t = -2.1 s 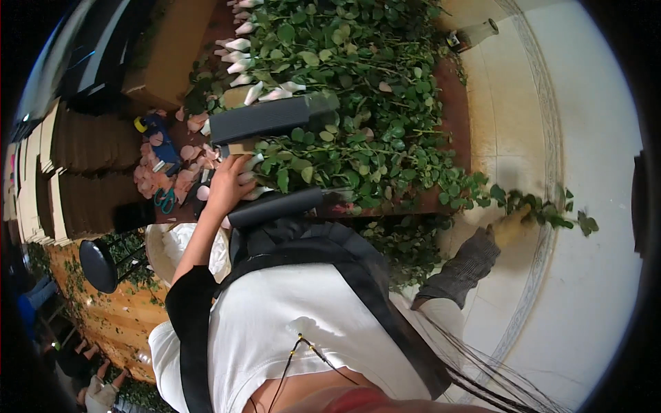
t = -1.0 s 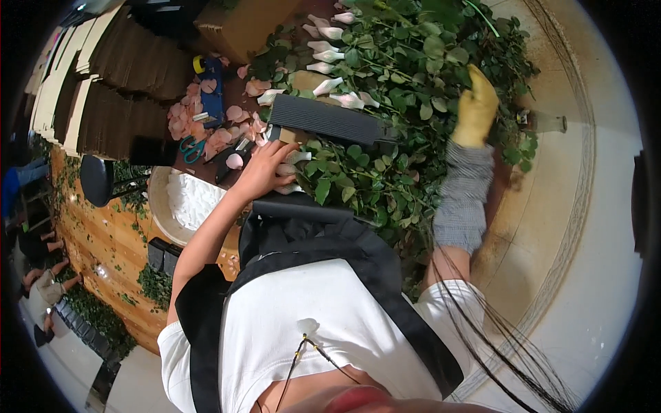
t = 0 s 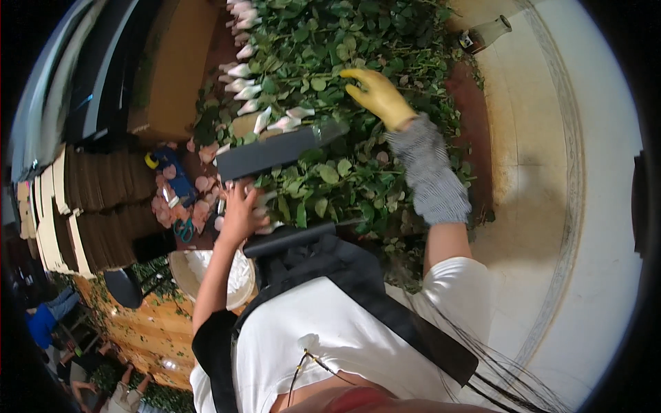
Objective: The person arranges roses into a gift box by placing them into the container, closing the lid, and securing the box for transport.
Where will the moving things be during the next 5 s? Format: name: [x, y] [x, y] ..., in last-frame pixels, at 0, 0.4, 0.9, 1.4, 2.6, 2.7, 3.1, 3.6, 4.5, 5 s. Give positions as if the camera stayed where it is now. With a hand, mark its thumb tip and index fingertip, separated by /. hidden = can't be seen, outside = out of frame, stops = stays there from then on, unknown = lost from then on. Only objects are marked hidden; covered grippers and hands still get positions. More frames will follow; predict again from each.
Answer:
pink long-stemmed rose: [271, 228] [271, 228] [271, 228] [271, 228] [271, 228] [271, 228] [272, 223] [272, 219] [249, 230] [249, 230]
pink long-stemmed rose: [261, 213] [261, 213] [261, 213] [261, 213] [261, 213] [261, 213] [261, 213] [261, 213] [261, 213] [271, 203]
pink long-stemmed rose: hidden [242, 55] [219, 27] [240, 122] [262, 168] [258, 169] [242, 187] stops
white mesh bud sleeves: hidden hidden hidden hidden hidden hidden [273, 223] [272, 218] [216, 240] [271, 203]
left hand: [262, 218]/[260, 190] [259, 221]/[255, 195] [262, 216]/[257, 191] [264, 216]/[259, 191] [275, 209]/[266, 186] [263, 213]/[254, 191] [271, 232]/[262, 227] [271, 224]/[264, 227] [214, 230]/[214, 228] [273, 210]/[265, 205]
right hand: [349, 93]/[343, 75] [322, 52]/[320, 43] [341, 34]/[341, 18] [342, 102]/[340, 99] [364, 171]/[354, 155] [367, 174]/[359, 152] [291, 216]/[296, 209] [298, 219]/[299, 208] [283, 218]/[288, 210] [300, 207]/[299, 193]

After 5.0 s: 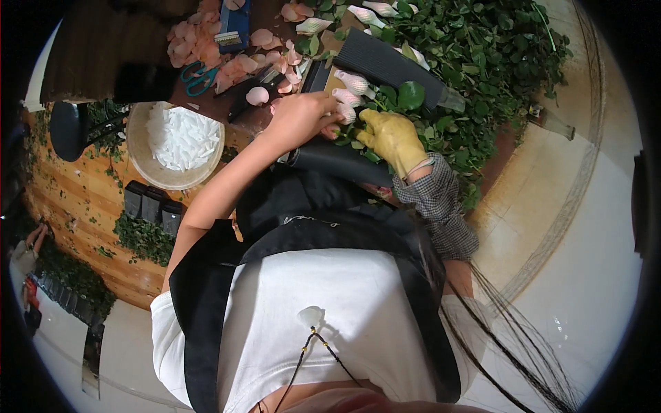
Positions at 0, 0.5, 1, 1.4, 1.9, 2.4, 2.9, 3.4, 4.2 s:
pink long-stemmed rose: [345, 114] [343, 114] [337, 116] [337, 116] [337, 116] [337, 116] [337, 116] [337, 116] [331, 110]
white mesh bud sleeves: [341, 112] [341, 113] [277, 114] [343, 99] [338, 93] [332, 87] [359, 81] [164, 125] hidden
left hand: [339, 120]/[331, 110] [337, 118]/[327, 112] [281, 88]/[273, 91] [335, 98]/[324, 96] [332, 85]/[320, 79] [318, 86]/[315, 91] [354, 92]/[343, 86] [154, 136]/[135, 127] [329, 121]/[334, 107]
right hand: [359, 135]/[365, 120] [354, 130]/[359, 116] [357, 116]/[369, 110] [360, 108]/[370, 104] [369, 99]/[380, 99] [371, 100]/[379, 97] [371, 98]/[376, 92] [369, 122]/[372, 102] [358, 130]/[365, 127]

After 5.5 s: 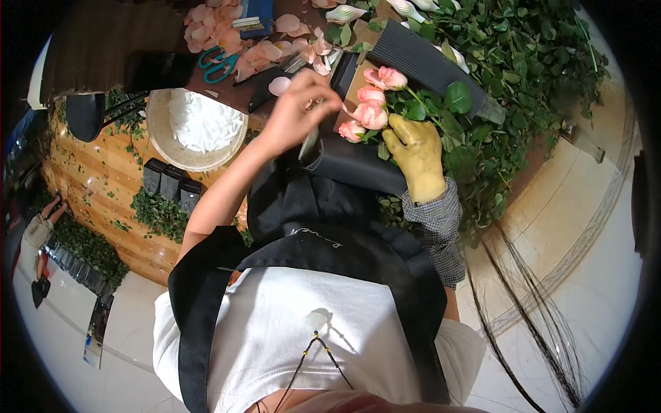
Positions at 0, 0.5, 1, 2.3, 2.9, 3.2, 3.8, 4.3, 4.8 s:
pink long-stemmed rose: [371, 116] [366, 121] [372, 114] [365, 116] [361, 115] stops
left hand: [334, 107]/[333, 102] [365, 114]/[369, 108] [377, 100]/[380, 94] [345, 110]/[350, 102] [333, 98]/[333, 93] [336, 99]/[338, 90] [354, 132]/[355, 114] [362, 84]/[351, 60] [361, 82]/[349, 58]
right hand: [385, 128]/[394, 129] [386, 124]/[387, 116] [387, 123]/[392, 116] [374, 125]/[380, 130] [374, 129]/[385, 128] [368, 140]/[379, 131] [371, 107]/[381, 104] [373, 103]/[384, 92] [379, 91]/[381, 72]

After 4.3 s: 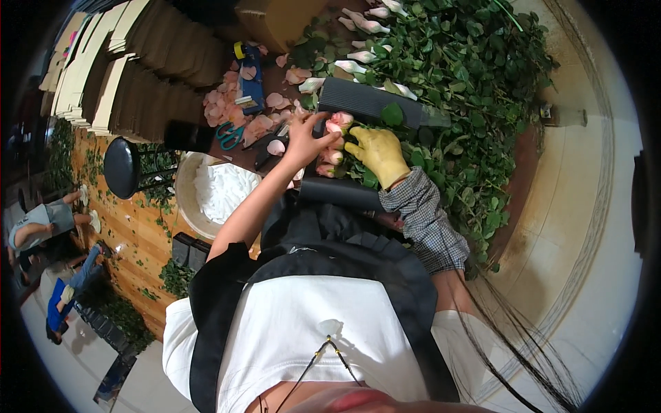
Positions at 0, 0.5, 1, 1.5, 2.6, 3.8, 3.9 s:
pink long-stemmed rose: [334, 127] [335, 128] [320, 126] hidden hidden hidden hidden
black corrugated sheet: hidden hidden hidden [346, 145] [360, 157] stops
small brown cardboard piece: hidden hidden hidden hidden [331, 154] [337, 142] [345, 143]
pink long-stemmed rose: hidden hidden hidden hidden hidden [354, 40] [327, 90]
left hand: [336, 134]/[326, 118] [338, 135]/[327, 119] [322, 127]/[313, 118] [290, 115]/[295, 117] [321, 140]/[318, 143] [345, 198]/[334, 163] [343, 169]/[337, 154]
right hand: [347, 146]/[355, 137] [348, 135]/[346, 120] [370, 226]/[370, 220] [350, 155]/[348, 116] [345, 150]/[343, 126] [471, 103]/[465, 86] [483, 145]/[477, 124]

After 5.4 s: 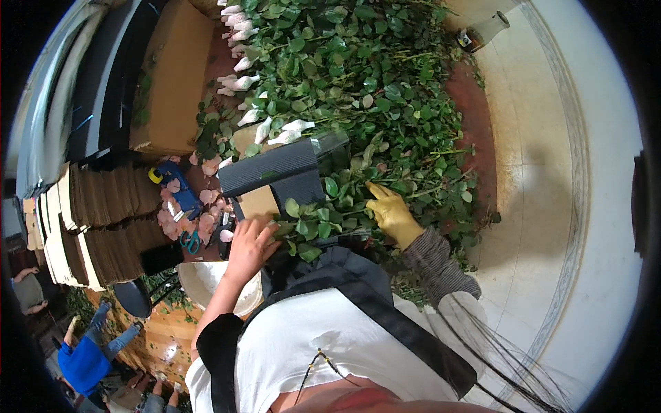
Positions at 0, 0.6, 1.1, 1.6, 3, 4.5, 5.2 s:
pink long-stemmed rose: hidden [216, 104] [263, 208] hidden [262, 232] stops
pink long-stemmed rose: hidden hidden hidden hidden [192, 96] [258, 202] [260, 210]
pink long-stemmed rose: hidden hidden hidden hidden hidden [226, 25] [271, 174]
left hand: [276, 246]/[275, 231] [266, 238]/[267, 223] [268, 238]/[267, 225] [268, 235]/[263, 215] [273, 235]/[264, 210] [274, 233]/[264, 203] [285, 225]/[273, 203]
right hand: [372, 208]/[367, 192] [312, 55]/[308, 47] [370, 186]/[371, 187] [350, 138]/[338, 118] [314, 74]/[302, 71] [395, 41]/[371, 21] [362, 180]/[361, 167]

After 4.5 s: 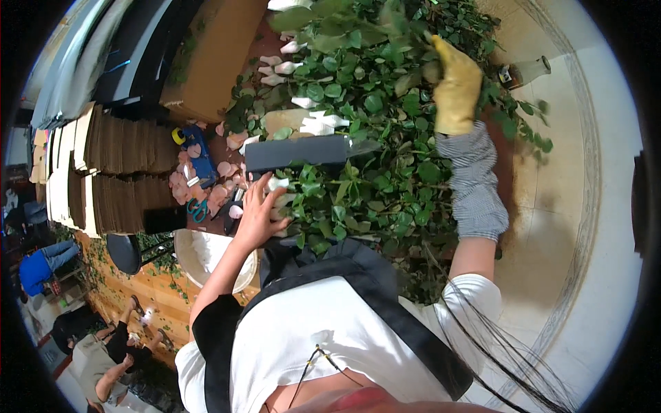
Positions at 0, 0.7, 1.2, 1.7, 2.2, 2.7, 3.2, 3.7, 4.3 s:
pink long-stemmed rose: [277, 186] [278, 194] [278, 201] stops
pink long-stemmed rose: [289, 5] [294, 162] [276, 175] stops
white mesh bud sleeves: hidden hidden [291, 221] [289, 222] [285, 210] [236, 218] [215, 192] [269, 186] [275, 177]
left hand: [284, 219]/[283, 188] [297, 214]/[292, 190] [283, 211]/[275, 200] [283, 223]/[282, 225] [282, 213]/[271, 210] [236, 205]/[234, 205] [211, 194]/[215, 193] [258, 187]/[257, 187] [275, 180]/[272, 189]
right hand: [446, 63]/[429, 39] [381, 189]/[383, 176] [359, 198]/[347, 169] [316, 222]/[313, 213] [310, 215]/[317, 200] [297, 218]/[297, 203] [313, 199]/[311, 189] [308, 181]/[313, 179] [310, 176]/[314, 169]

